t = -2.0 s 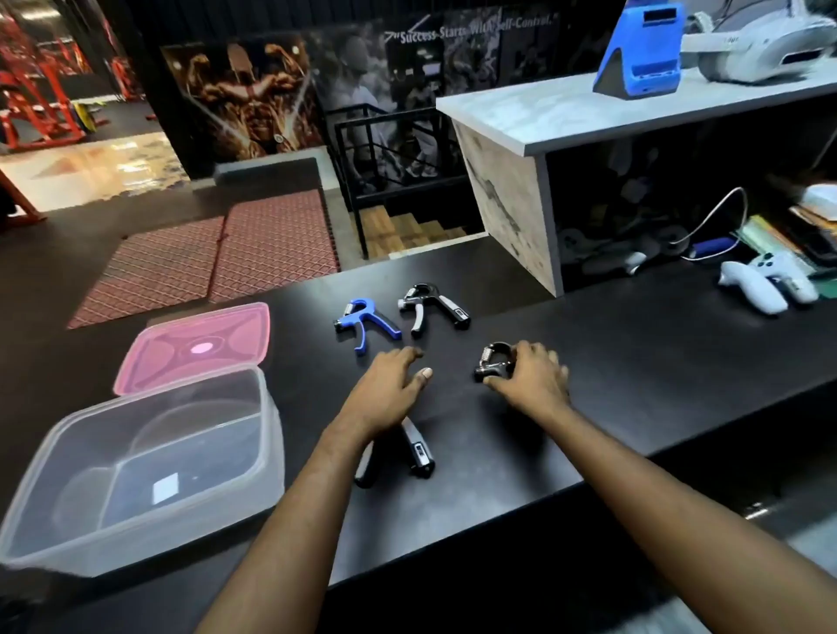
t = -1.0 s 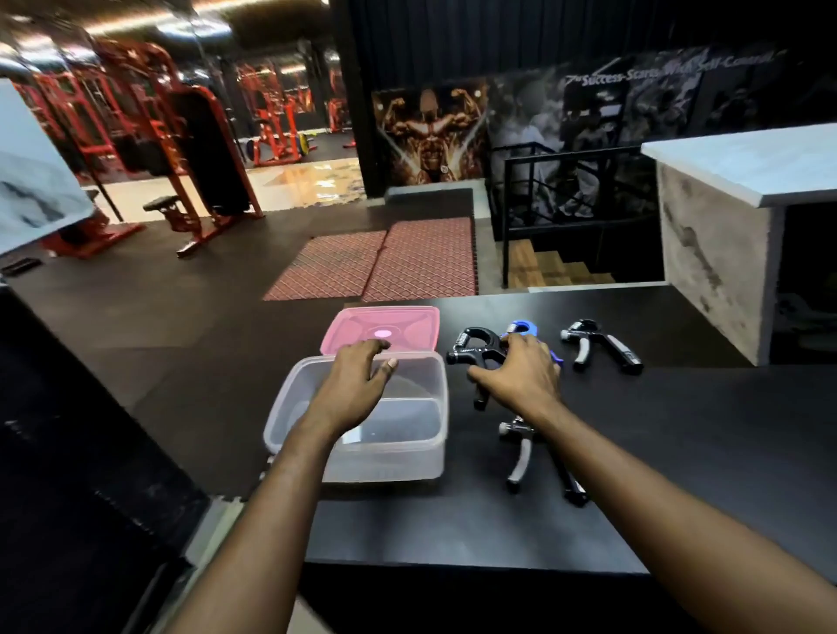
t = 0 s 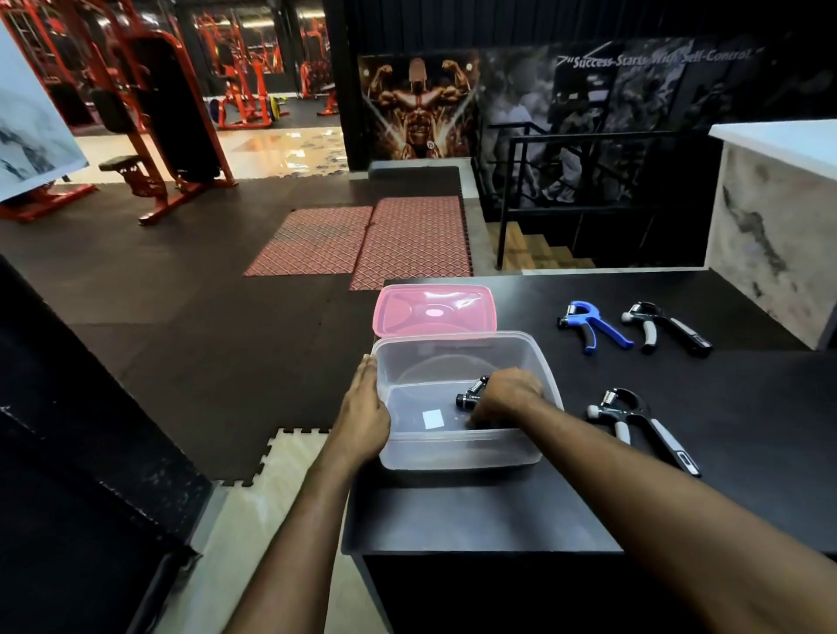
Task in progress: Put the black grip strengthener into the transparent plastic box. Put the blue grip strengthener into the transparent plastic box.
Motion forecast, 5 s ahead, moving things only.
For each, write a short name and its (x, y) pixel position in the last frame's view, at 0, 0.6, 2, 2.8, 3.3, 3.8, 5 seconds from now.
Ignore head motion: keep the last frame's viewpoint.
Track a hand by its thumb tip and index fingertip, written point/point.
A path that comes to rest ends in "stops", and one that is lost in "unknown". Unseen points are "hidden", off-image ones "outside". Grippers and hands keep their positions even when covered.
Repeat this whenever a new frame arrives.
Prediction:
black grip strengthener: (476, 396) (496, 399) stops
blue grip strengthener: (588, 322) (588, 322) (584, 317) (609, 261) (468, 322) (412, 395) (429, 399)
left hand: (374, 394)/(372, 355) (416, 365)/(407, 334) (567, 354)/(541, 335) (562, 290)/(543, 292) (386, 349)/(383, 355) (374, 371)/(374, 341) (530, 409)/(535, 382)
right hand: (467, 422)/(494, 402) (512, 345)/(524, 357) (575, 333)/(601, 321) (601, 267)/(616, 283) (456, 338)/(467, 356) (408, 417)/(426, 412) (611, 387)/(643, 393)

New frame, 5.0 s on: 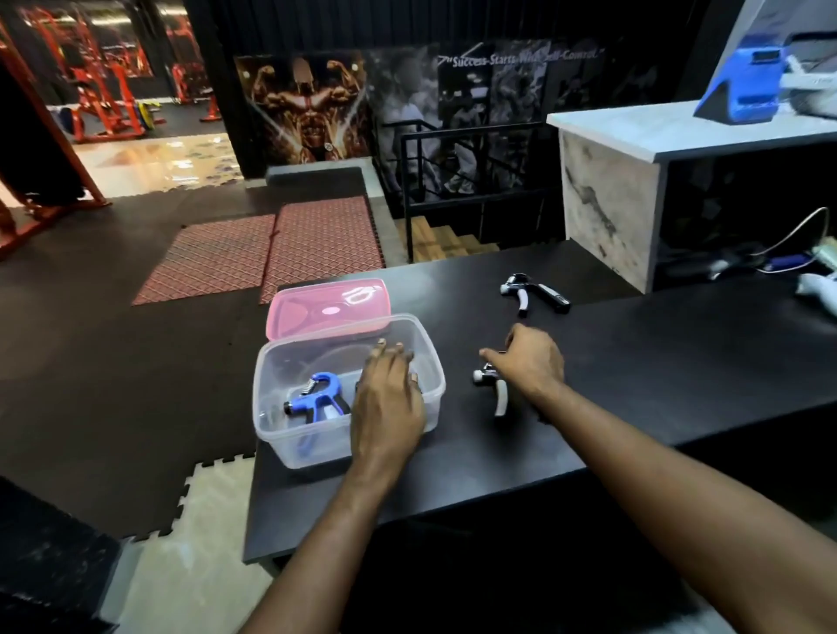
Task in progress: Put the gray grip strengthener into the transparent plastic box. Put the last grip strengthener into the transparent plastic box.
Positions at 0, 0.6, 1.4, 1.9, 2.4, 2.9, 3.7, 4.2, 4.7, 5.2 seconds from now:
gray and black grip strengthener: (500, 380) (509, 378) (409, 310) (369, 370) (384, 373) stops
gray and black grip strengthener: (528, 290) (528, 290) (528, 290) (528, 290) (528, 290) (528, 290) (521, 289) (480, 267) (387, 274) (312, 336)
left hand: (403, 381)/(407, 355) (497, 447)/(477, 416) (363, 392)/(367, 378) (276, 405)/(280, 360) (298, 384)/(295, 348) (465, 307)/(458, 292) (501, 335)/(480, 319) (459, 300)/(443, 283) (295, 339)/(289, 325) (257, 369)/(257, 347)
right hand: (480, 349)/(508, 349) (500, 400)/(532, 371) (402, 326)/(425, 328) (364, 386)/(386, 381) (366, 351)/(390, 348) (504, 297)/(513, 290) (513, 294)/(542, 286) (477, 267)/(497, 277) (372, 278)/(402, 292) (298, 349)/(342, 339)

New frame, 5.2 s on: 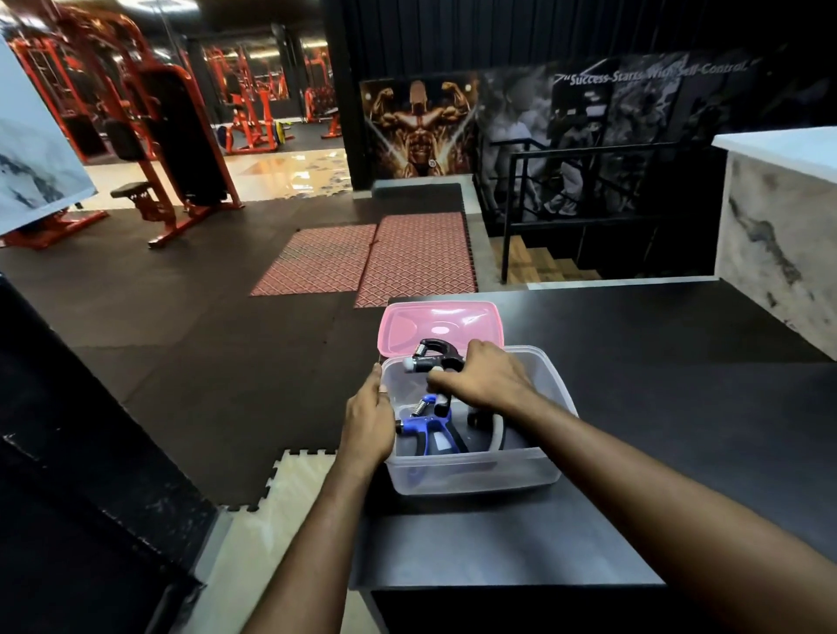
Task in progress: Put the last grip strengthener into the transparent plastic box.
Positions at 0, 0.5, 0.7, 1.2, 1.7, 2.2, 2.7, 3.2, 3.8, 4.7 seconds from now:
gray and black grip strengthener: (492, 424) (492, 424) (492, 424) (492, 424) (492, 424) (492, 424) (492, 424) (489, 410) (487, 411) (641, 384)
gray and black grip strengthener: (438, 362) (431, 411) (420, 410) (413, 416) (416, 418) (420, 419) (566, 386) stops
transparent plastic box: (473, 421) (473, 421) (473, 421) (473, 421) (473, 421) (473, 421) (473, 421) (473, 421) (473, 421) (542, 389)
left hand: (381, 387)/(380, 364) (377, 388)/(378, 364) (377, 388)/(378, 364) (376, 391)/(377, 364) (376, 390)/(377, 365) (377, 390)/(378, 366) (378, 389)/(378, 366) (376, 389)/(376, 366) (376, 388)/(377, 367) (456, 358)/(454, 361)
right hand: (427, 376)/(465, 369) (405, 421)/(451, 424) (402, 429)/(435, 417) (404, 430)/(419, 398) (444, 427)/(426, 406) (444, 412)/(437, 401) (460, 411)/(465, 387) (485, 431)/(505, 385) (478, 437)/(505, 391) (623, 352)/(613, 361)

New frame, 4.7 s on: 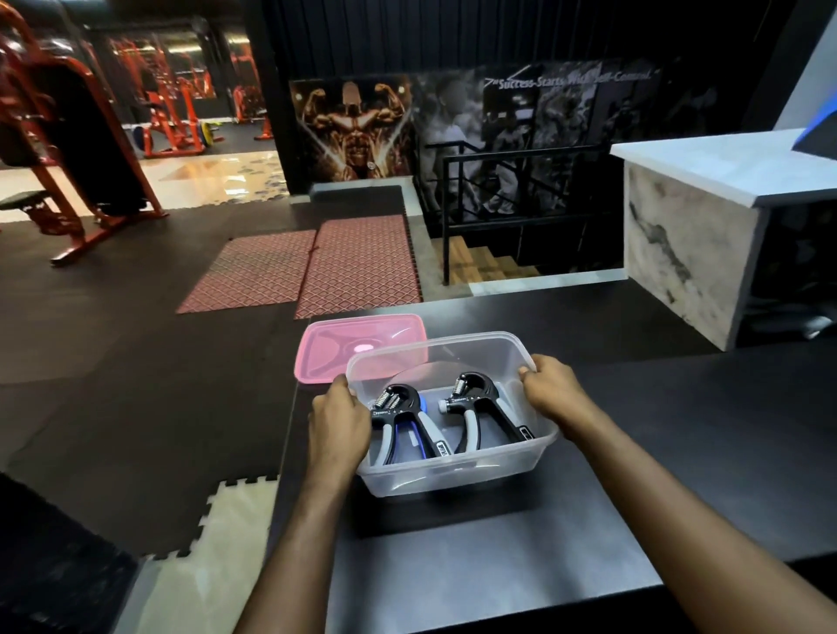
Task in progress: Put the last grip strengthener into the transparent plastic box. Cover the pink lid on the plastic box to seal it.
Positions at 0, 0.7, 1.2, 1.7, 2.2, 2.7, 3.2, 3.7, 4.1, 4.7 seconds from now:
transparent plastic box: (449, 414) (534, 397) (534, 412) stops
pink plastic lid: (362, 348) (362, 348) (362, 348) (362, 348) (356, 340) (357, 312) (451, 293) (511, 367) (513, 378) (517, 380)
left hand: (358, 390)/(359, 392) (442, 375)/(438, 373) (374, 379)/(373, 383) (274, 378)/(281, 373) (283, 380)/(270, 352) (274, 284)/(274, 284) (376, 275)/(375, 267) (455, 343)/(448, 353) (451, 355)/(440, 366) (443, 352)/(432, 361)
right hand: (530, 366)/(523, 374) (581, 362)/(583, 367) (510, 316)/(508, 318) (366, 348)/(365, 347) (380, 364)/(369, 358) (388, 260)/(381, 257) (533, 265)/(534, 265) (590, 321)/(596, 342) (594, 332)/(601, 344) (593, 335)/(601, 353)

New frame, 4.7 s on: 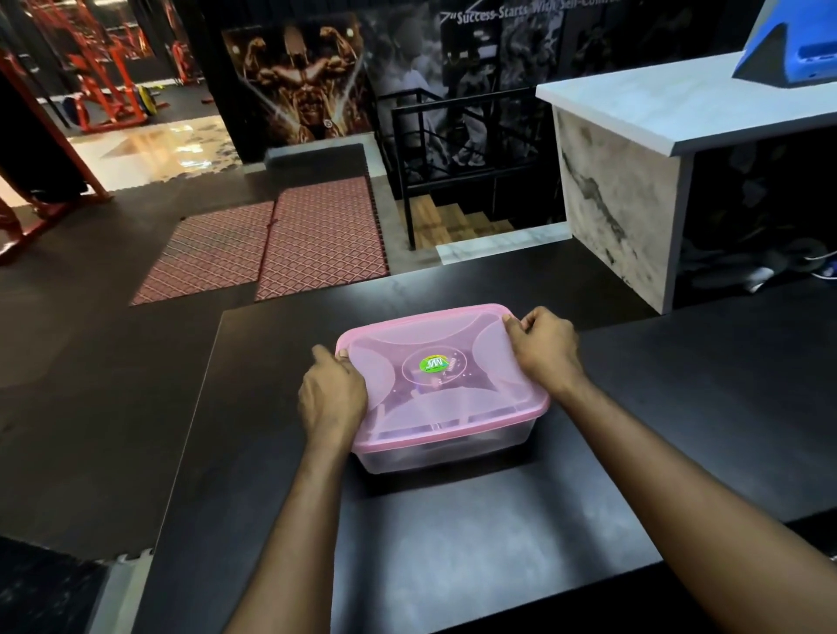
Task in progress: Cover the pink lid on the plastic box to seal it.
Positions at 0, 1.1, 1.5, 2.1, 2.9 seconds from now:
left hand: (337, 354)/(329, 364) (365, 317)/(355, 327) (365, 315)/(357, 325) (347, 314)/(348, 331) (343, 328)/(350, 345)
right hand: (511, 316)/(521, 335) (477, 287)/(484, 305) (474, 291)/(484, 306) (472, 296)/(478, 315) (469, 297)/(471, 314)

